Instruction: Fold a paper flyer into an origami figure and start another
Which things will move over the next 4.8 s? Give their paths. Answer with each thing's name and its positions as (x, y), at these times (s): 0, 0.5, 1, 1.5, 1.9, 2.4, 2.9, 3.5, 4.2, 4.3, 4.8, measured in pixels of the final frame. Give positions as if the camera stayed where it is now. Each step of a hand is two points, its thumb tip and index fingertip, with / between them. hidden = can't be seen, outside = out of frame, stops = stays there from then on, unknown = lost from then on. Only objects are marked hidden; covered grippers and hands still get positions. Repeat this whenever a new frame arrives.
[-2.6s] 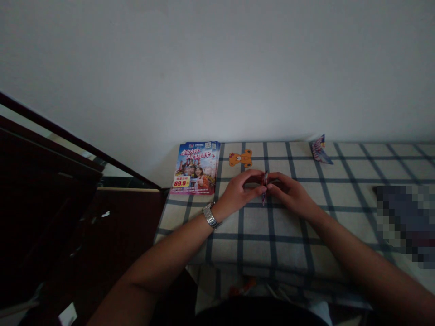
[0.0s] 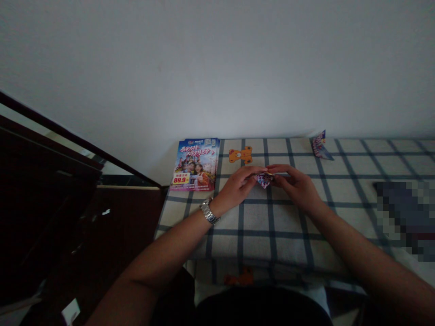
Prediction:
left hand: (258, 179)/(267, 172) (263, 180)/(266, 176) (265, 183)/(263, 177) (264, 181)/(264, 177) (261, 178)/(259, 167) (262, 178)/(261, 174) (262, 179)/(261, 174) (262, 179)/(262, 175) (263, 179)/(261, 179) (263, 178)/(260, 180) (263, 179)/(259, 182)
right hand: (274, 177)/(269, 173) (273, 179)/(269, 177) (271, 181)/(269, 169) (265, 188)/(265, 176) (265, 189)/(265, 176) (265, 189)/(263, 178) (265, 187)/(264, 180) (267, 188)/(265, 181) (268, 185)/(265, 181) stops

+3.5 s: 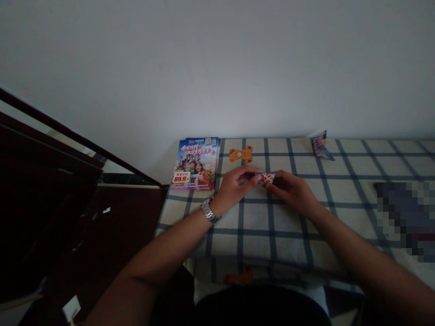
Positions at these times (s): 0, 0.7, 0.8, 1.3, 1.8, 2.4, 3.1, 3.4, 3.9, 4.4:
folded colorful paper flyer: (266, 179) (266, 179) (266, 180) (265, 181) (266, 180) (265, 184) (266, 189) stops
left hand: (262, 178)/(262, 174) (263, 178)/(262, 178) (263, 178)/(261, 179) (264, 179)/(260, 181) (263, 176)/(262, 179) (262, 180)/(261, 181) (265, 182)/(263, 186) stops
right hand: (267, 187)/(265, 181) (268, 185)/(265, 181) (267, 185)/(264, 181) (268, 183)/(263, 182) (269, 181)/(265, 182) (268, 184)/(264, 186) (268, 183)/(267, 184) (267, 184)/(268, 188) (265, 186)/(265, 189) (267, 187)/(266, 193)

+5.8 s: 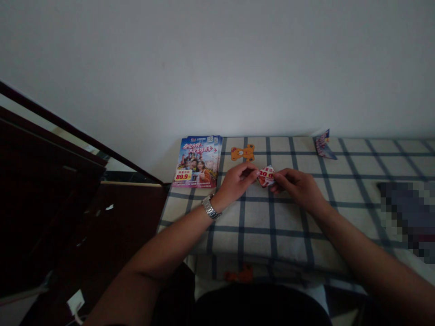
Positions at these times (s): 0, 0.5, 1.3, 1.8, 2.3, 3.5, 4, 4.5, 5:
folded colorful paper flyer: (266, 177) (265, 176) (266, 175) (268, 176) (265, 178) (262, 184) (263, 188) (266, 191) (264, 193)
left hand: (261, 172)/(259, 175) (260, 172)/(255, 179) (260, 171)/(254, 181) (264, 175)/(261, 174) (263, 172)/(259, 176) (265, 175)/(260, 178) (268, 179)/(262, 183) (270, 183)/(265, 184) (268, 183)/(263, 185)
right hand: (273, 175)/(272, 182) (274, 174)/(269, 178) (272, 182)/(271, 175) (272, 179)/(274, 180) (272, 178)/(271, 182) (268, 182)/(269, 189) (267, 183)/(266, 185) (269, 183)/(268, 188) (267, 186)/(266, 191)

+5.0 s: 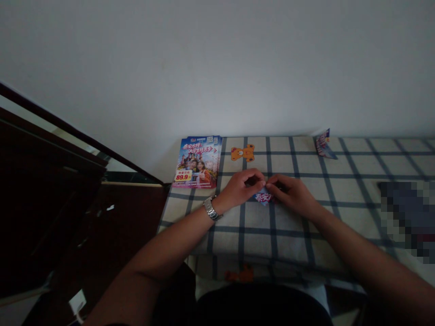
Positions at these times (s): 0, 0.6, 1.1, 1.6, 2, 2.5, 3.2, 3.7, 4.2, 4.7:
folded colorful paper flyer: (264, 194) (264, 188) (267, 183) (267, 182) (267, 180) (266, 179) (267, 183) (265, 183) (263, 187) (267, 186)
left hand: (268, 183)/(263, 186) (267, 178)/(263, 180) (266, 178)/(262, 180) (265, 177)/(263, 177) (264, 175)/(259, 181) (261, 174)/(257, 181) (261, 178)/(257, 185) (265, 177)/(261, 179) (264, 181)/(262, 184) (269, 184)/(266, 183)
right hand: (267, 186)/(267, 192) (270, 182)/(270, 191) (273, 178)/(272, 186) (273, 176)/(272, 182) (275, 175)/(272, 181) (274, 178)/(273, 187) (274, 181)/(275, 190) (272, 181)/(272, 189) (270, 184)/(267, 183) (273, 180)/(275, 183)

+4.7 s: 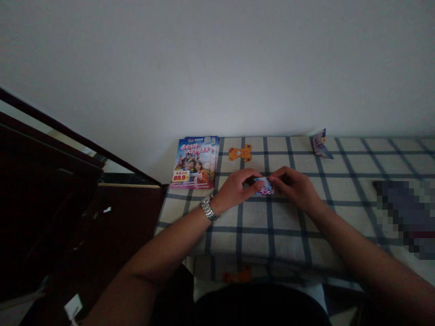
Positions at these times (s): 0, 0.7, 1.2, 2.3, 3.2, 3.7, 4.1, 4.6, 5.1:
folded colorful paper flyer: (264, 186) (260, 183) (260, 186) (263, 186) (264, 178) (263, 171) (264, 172) stops
left hand: (266, 184)/(263, 183) (261, 177)/(258, 176) (263, 181)/(262, 179) (264, 181)/(262, 184) (256, 171)/(253, 171) (251, 166)/(247, 168) (252, 168)/(248, 168) (261, 183)/(254, 170) (260, 183)/(254, 172)
right hand: (269, 179)/(271, 182) (268, 182)/(269, 183) (267, 183)/(266, 182) (267, 183)/(268, 186) (275, 174)/(274, 173) (280, 169)/(279, 169) (280, 169)/(280, 170) (277, 171)/(276, 171) (275, 176)/(273, 166)

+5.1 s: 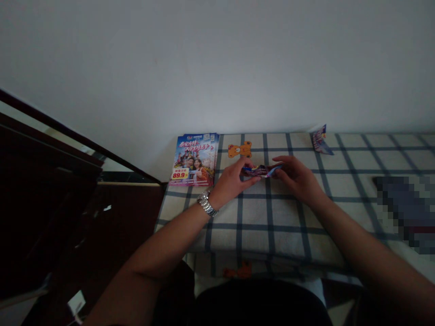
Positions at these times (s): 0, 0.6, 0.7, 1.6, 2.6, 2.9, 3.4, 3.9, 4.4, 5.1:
folded colorful paper flyer: (262, 171) (263, 173) (263, 174) (263, 176) (265, 178) (265, 178) (265, 181) (263, 179) (266, 175) (265, 175)
left hand: (260, 179)/(254, 169) (259, 178)/(253, 170) (258, 178)/(252, 171) (259, 178)/(252, 174) (262, 180)/(258, 176) (263, 180)/(263, 176) (263, 179)/(260, 178) (260, 176)/(256, 175) (259, 168)/(259, 178) (264, 177)/(261, 177)
right hand: (275, 172)/(273, 162) (270, 179)/(275, 171) (270, 179)/(276, 171) (270, 179)/(277, 174) (268, 179)/(270, 176) (269, 177)/(271, 176) (267, 181)/(268, 176) (269, 185)/(266, 181) (270, 181)/(267, 178) (270, 179)/(270, 178)

